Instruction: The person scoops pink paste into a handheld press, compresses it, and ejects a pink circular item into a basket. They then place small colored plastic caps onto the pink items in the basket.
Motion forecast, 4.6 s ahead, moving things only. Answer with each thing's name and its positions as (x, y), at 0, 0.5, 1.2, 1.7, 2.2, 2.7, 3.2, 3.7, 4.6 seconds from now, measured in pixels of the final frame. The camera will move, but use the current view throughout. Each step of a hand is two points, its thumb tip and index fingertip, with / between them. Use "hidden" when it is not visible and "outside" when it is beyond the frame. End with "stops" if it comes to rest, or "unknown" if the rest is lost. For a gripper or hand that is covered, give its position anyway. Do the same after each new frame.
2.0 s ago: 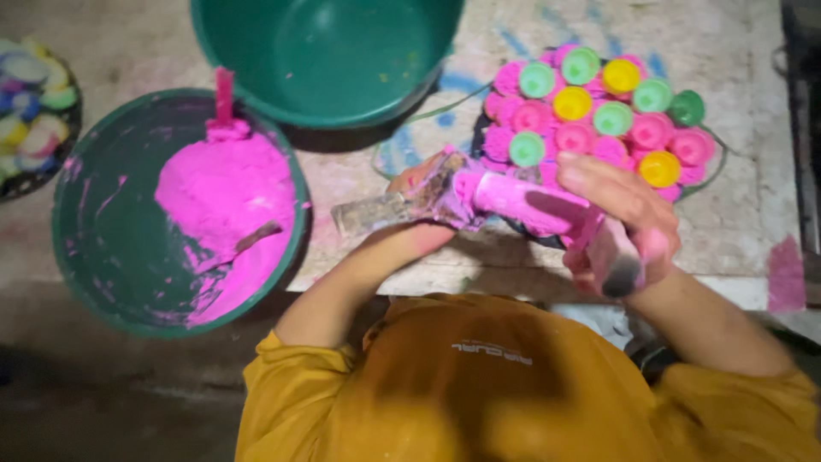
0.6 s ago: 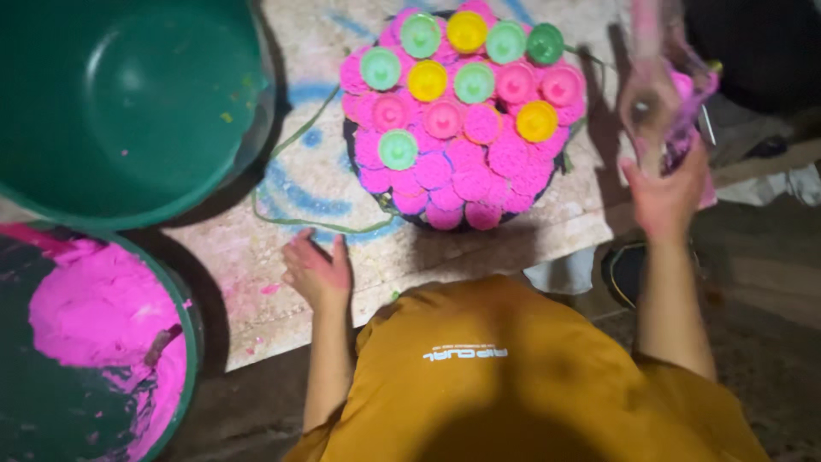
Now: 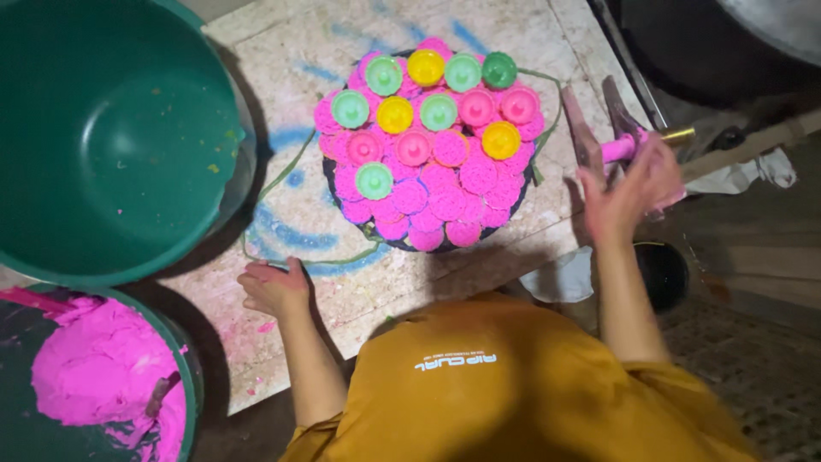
wooden-handled press plunger: (593, 151) hidden hidden (600, 144) (600, 144) (609, 122) (438, 178) (416, 150) (375, 170)
press barrel with brass tube and handles: (644, 139) (651, 140) (651, 140) (651, 140) (651, 140) (644, 125) (393, 210) (395, 200) (358, 201)
round black basket of pink cakes and colored molds: (430, 148) (430, 148) (443, 156) (415, 164) (398, 143) stops
left hand: (294, 256)/(261, 261) (294, 273)/(279, 253) (263, 68)/(266, 60) outside (383, 73)/(365, 24) (337, 144)/(327, 111) (232, 126)/(304, 86) (259, 172)/(272, 141) (250, 150)/(267, 147)
right hand: (577, 171)/(643, 137) (557, 71)/(565, 60) (564, 123)/(558, 114) (490, 258)/(478, 254) (562, 241)/(577, 212) (619, 192)/(644, 164) (491, 238)/(454, 225) (487, 163)/(508, 202) (411, 179)/(449, 215)

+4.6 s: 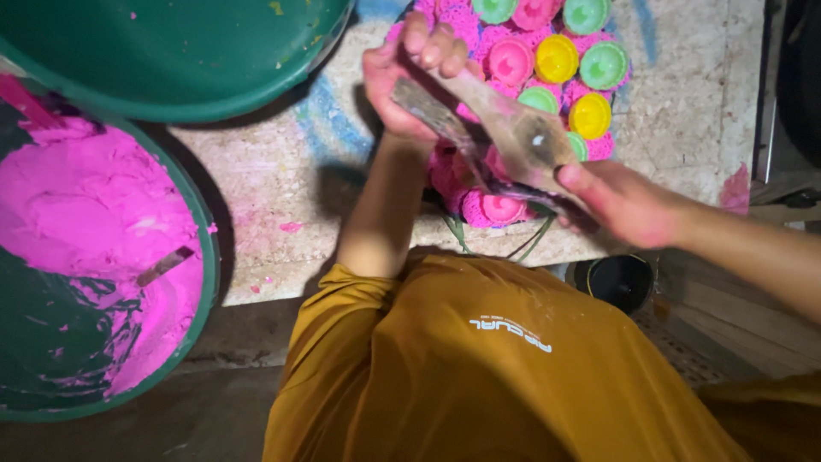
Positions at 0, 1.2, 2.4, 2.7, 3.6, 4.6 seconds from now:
wooden-handled press plunger: (523, 139) (539, 100) (556, 141) (549, 134) (563, 123) (592, 126)
press barrel with brass tube and handles: (488, 167) (492, 128) (524, 168) (517, 156) (532, 148) (552, 132)
left hand: (391, 47)/(415, 53) (398, 0)/(449, 10) (436, 56)/(468, 70) (438, 49)/(465, 65) (448, 42)/(470, 61) (496, 177)/(492, 122)
right hand: (570, 170)/(567, 217) (589, 144)/(559, 176) (605, 164)/(603, 216) (593, 160)/(598, 191) (598, 148)/(604, 182) (640, 162)/(617, 179)

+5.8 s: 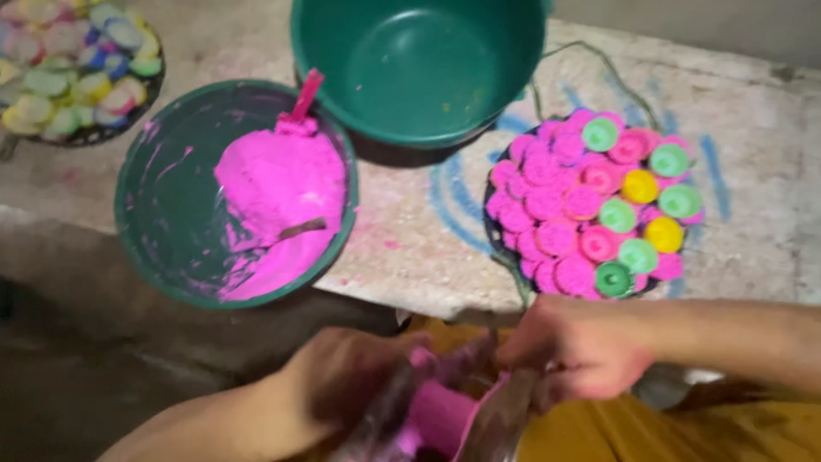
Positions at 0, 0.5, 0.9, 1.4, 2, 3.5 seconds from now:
wooden-handled press plunger: (481, 421) (59, 267) (99, 210) (101, 225) (115, 204) (85, 164)
press barrel with brass tube and handles: (404, 404) (187, 328) (118, 287) (126, 303) (142, 280) (66, 258)
small brown spatula: (300, 230) (287, 227) (277, 225) (283, 184) (313, 229) (264, 207)
left hand: (380, 352)/(389, 366) (174, 302)/(192, 299) (146, 269)/(144, 260) (163, 275)/(147, 263) (181, 258)/(160, 247) (67, 226)/(53, 193)
right hand: (542, 407)/(539, 388) (114, 181)/(79, 171) (225, 230)/(211, 211) (200, 204)/(192, 191) (227, 245)/(226, 239) (158, 213)/(138, 198)

